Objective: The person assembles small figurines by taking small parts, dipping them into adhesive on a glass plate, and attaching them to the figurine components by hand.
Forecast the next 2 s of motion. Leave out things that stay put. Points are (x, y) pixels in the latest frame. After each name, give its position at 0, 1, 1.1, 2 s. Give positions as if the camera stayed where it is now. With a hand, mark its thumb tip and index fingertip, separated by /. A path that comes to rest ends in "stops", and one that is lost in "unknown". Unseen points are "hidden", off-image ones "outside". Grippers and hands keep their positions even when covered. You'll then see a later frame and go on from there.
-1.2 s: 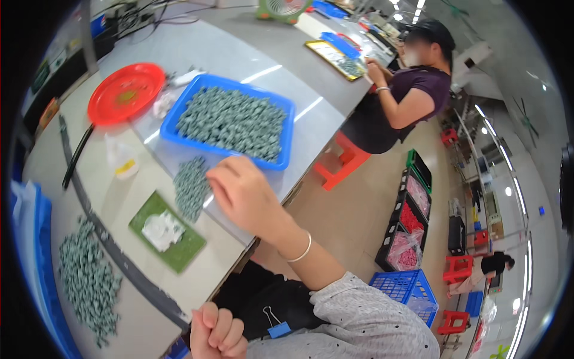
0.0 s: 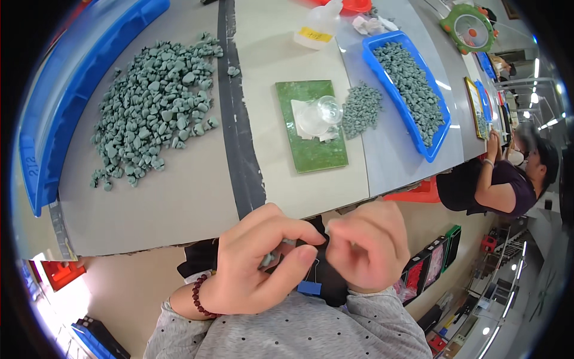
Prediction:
tiny gray-green figurine part: (327, 231) (318, 237) (315, 236) (348, 117)
gray-green figurine component: hidden (315, 242) (314, 242) (287, 255)
handful of gray-green figurine components: (270, 258) hidden hidden (231, 251)
left hand: (308, 249)/(311, 241) (298, 242)/(301, 239) (295, 243)/(297, 239) (288, 270)/(280, 244)
right hand: (338, 220)/(341, 216) (320, 229)/(325, 222) (322, 230)/(324, 221) (361, 122)/(362, 115)

